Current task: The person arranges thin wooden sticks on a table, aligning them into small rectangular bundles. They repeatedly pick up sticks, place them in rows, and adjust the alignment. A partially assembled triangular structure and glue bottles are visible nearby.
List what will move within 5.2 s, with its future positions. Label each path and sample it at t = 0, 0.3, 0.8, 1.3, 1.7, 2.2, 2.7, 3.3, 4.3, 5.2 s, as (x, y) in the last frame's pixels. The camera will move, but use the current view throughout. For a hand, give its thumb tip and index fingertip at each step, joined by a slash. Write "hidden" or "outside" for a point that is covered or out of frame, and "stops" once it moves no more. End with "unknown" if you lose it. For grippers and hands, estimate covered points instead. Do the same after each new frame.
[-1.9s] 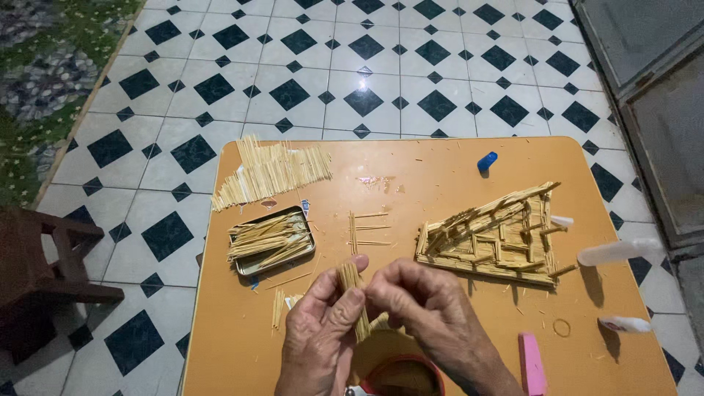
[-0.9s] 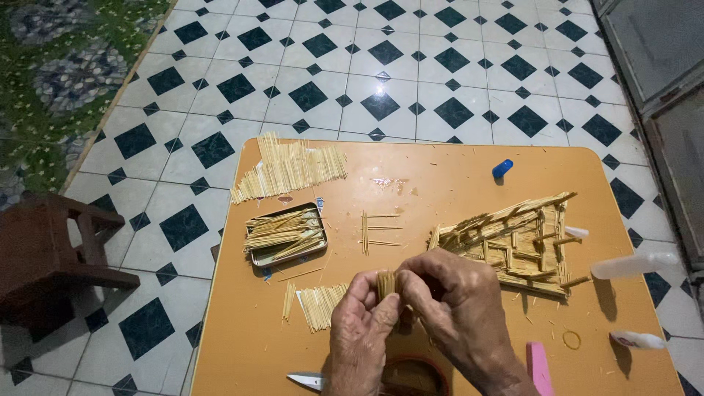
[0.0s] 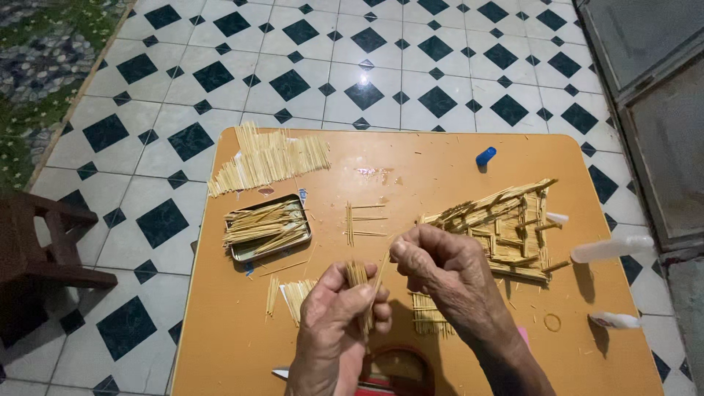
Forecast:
bundle of thin wooden sticks: (359, 286) (348, 294) (343, 297) (346, 298) (345, 303) (338, 302) (338, 306) (323, 300) (321, 274) (283, 250)
thin wooden stick: hidden hidden hidden hidden hidden (393, 319) (386, 298) (378, 274) (389, 317) (350, 240)
left hand: (370, 285)/(372, 270) (376, 293)/(374, 284) (375, 295)/(368, 291) (367, 298)/(364, 290) (381, 295)/(365, 312) (371, 292)/(367, 314) (380, 316)/(359, 314) (362, 293)/(344, 272) (358, 271)/(344, 253) (317, 242)/(302, 224)
right hand: (397, 248)/(397, 265) (390, 254)/(401, 273) (384, 261)/(391, 277) (382, 266)/(385, 277) (378, 273)/(386, 287) (396, 251)/(409, 268) (398, 253)/(401, 266) (387, 246)/(394, 262) (388, 323)/(400, 344) (365, 248)/(371, 263)

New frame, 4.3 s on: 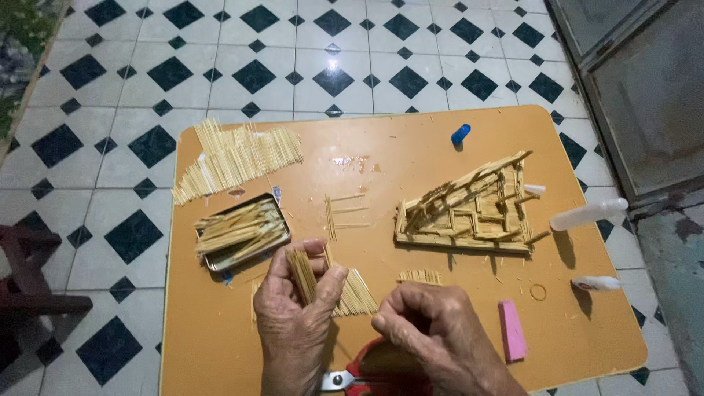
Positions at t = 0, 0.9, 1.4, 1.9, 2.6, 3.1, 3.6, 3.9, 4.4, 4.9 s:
bundle of thin wooden sticks: (303, 275) (261, 254) (269, 255) (273, 257) (273, 261) (274, 259) (286, 235) (291, 236) (285, 234) (297, 232)
thin wooden stick: (376, 312) (333, 240) (333, 218) (334, 217) (334, 213) stops
left hand: (342, 267)/(325, 249) (296, 240)/(278, 224) (304, 244)/(291, 227) (308, 246)/(295, 230) (308, 250)/(295, 232) (307, 250)/(296, 233) (316, 228)/(311, 229) (323, 224)/(315, 222) (320, 222)/(311, 218) (330, 225)/(325, 221)
right hand: (378, 316)/(391, 336) (347, 241)/(355, 255) (342, 231)/(352, 245) (343, 230)/(353, 242) (344, 227)/(352, 243) (342, 229)/(352, 246) (335, 247)/(341, 254) (331, 248)/(342, 263) (334, 258)/(341, 271) (339, 252)/(351, 268)

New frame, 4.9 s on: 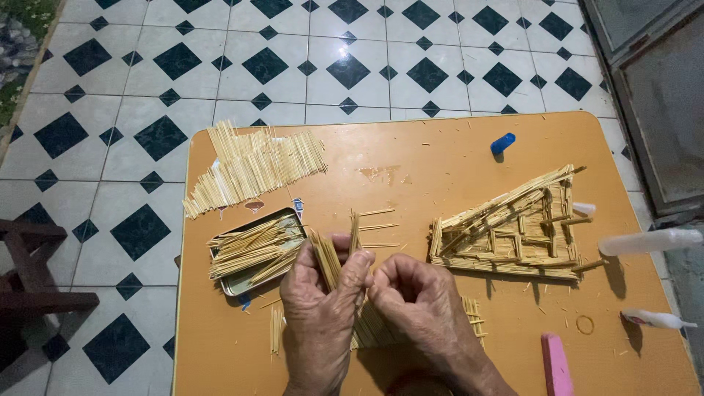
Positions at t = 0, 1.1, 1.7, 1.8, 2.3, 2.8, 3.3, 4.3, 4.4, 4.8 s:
bundle of thin wooden sticks: (326, 260) (296, 261) (291, 267) (290, 267) (288, 268) (289, 271) (286, 274) (279, 280) stops
thin wooden stick: (362, 299) (380, 235) (361, 237) stops
left hand: (364, 253)/(357, 247) (333, 246)/(326, 245) (329, 254)/(329, 249) (328, 254)/(329, 251) (326, 257)/(327, 252) (327, 258)/(327, 255) (324, 262)/(324, 257) (319, 266)/(317, 260) stops
right hand: (370, 280)/(385, 300) (388, 266)/(388, 283) (376, 261)/(381, 274) (376, 262)/(381, 272) (374, 258)/(381, 269) (375, 254)/(381, 269) (374, 250)/(377, 269) (374, 259)/(374, 274) stops

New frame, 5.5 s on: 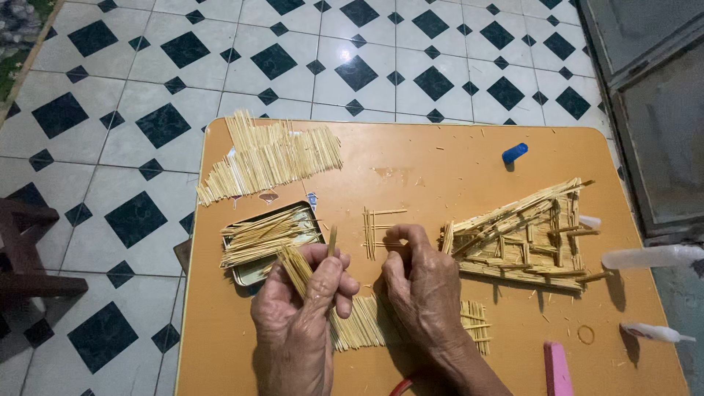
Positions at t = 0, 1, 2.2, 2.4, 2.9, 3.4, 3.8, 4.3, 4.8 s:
bundle of thin wooden sticks: (298, 272) (297, 273) (295, 276) (296, 276) (334, 299) (352, 317) stops
thin wooden stick: hidden hidden hidden hidden hidden hidden (402, 303) (400, 330) (408, 310)
left hand: (334, 261)/(337, 257) (334, 262)/(335, 258) (330, 265)/(329, 260) (330, 265)/(330, 260) (366, 290)/(370, 279) (392, 314)/(387, 299) (396, 320)/(392, 307) (389, 317)/(384, 303) (388, 308)/(389, 303)
right hand: (398, 260)/(390, 240) (397, 263)/(379, 221) (380, 261)/(374, 249) (382, 261)/(373, 249) (381, 268)/(379, 272) (410, 282)/(395, 279) (400, 300)/(413, 304) (410, 291)/(414, 302) (416, 274)/(419, 288)

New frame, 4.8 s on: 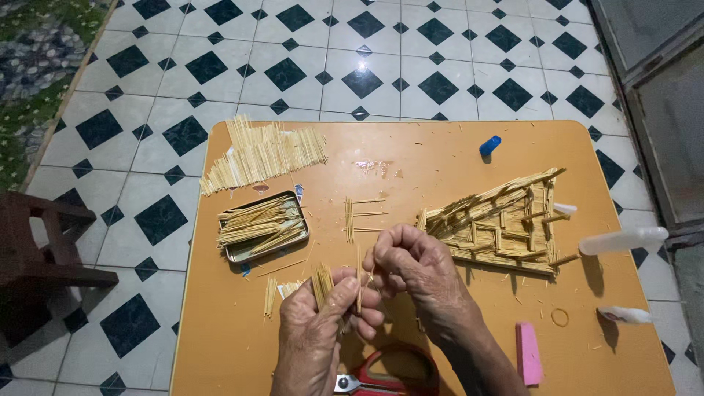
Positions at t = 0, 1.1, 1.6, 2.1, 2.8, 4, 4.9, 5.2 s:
bundle of thin wooden sticks: (323, 288) (323, 267) (300, 247) (298, 245) (294, 251) (295, 252) (261, 267) (235, 294)
thin wooden stick: (368, 279) (386, 288) (372, 248) (362, 218) (356, 218) stops
left hand: (354, 279)/(359, 277) (350, 259)/(347, 254) (325, 236)/(332, 234) (324, 237)/(324, 233) (318, 241)/(323, 230) (322, 243)/(324, 231) (287, 248)/(293, 240) (254, 268)/(265, 259)
right hand: (377, 248)/(380, 260) (399, 292)/(403, 295) (377, 252)/(378, 268) (368, 251)/(371, 250) (359, 250)/(363, 252) (359, 242)/(360, 253) (431, 269)/(417, 275) (431, 311)/(422, 294)

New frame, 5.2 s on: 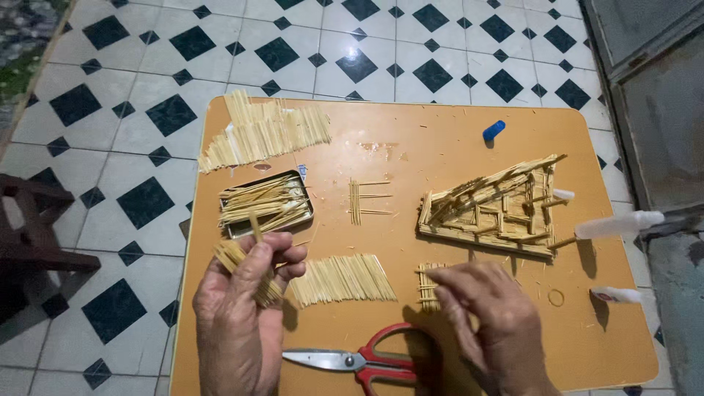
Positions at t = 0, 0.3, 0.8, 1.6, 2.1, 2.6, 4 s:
bundle of thin wooden sticks: (246, 272) (223, 300) (230, 300) (225, 304) (215, 313) (213, 312) (222, 312)
left hand: (266, 245)/(277, 237) (240, 273)/(246, 263) (249, 269)/(259, 259) (243, 272)/(254, 265) (231, 279)/(242, 273) (231, 280)/(242, 271) (241, 278)/(248, 273)
right hand: (441, 290)/(432, 274) (392, 325)/(382, 295) (372, 308)/(362, 289) (359, 337)/(346, 294) (346, 316)/(328, 282) (319, 305)/(311, 293) (294, 300)/(295, 289)

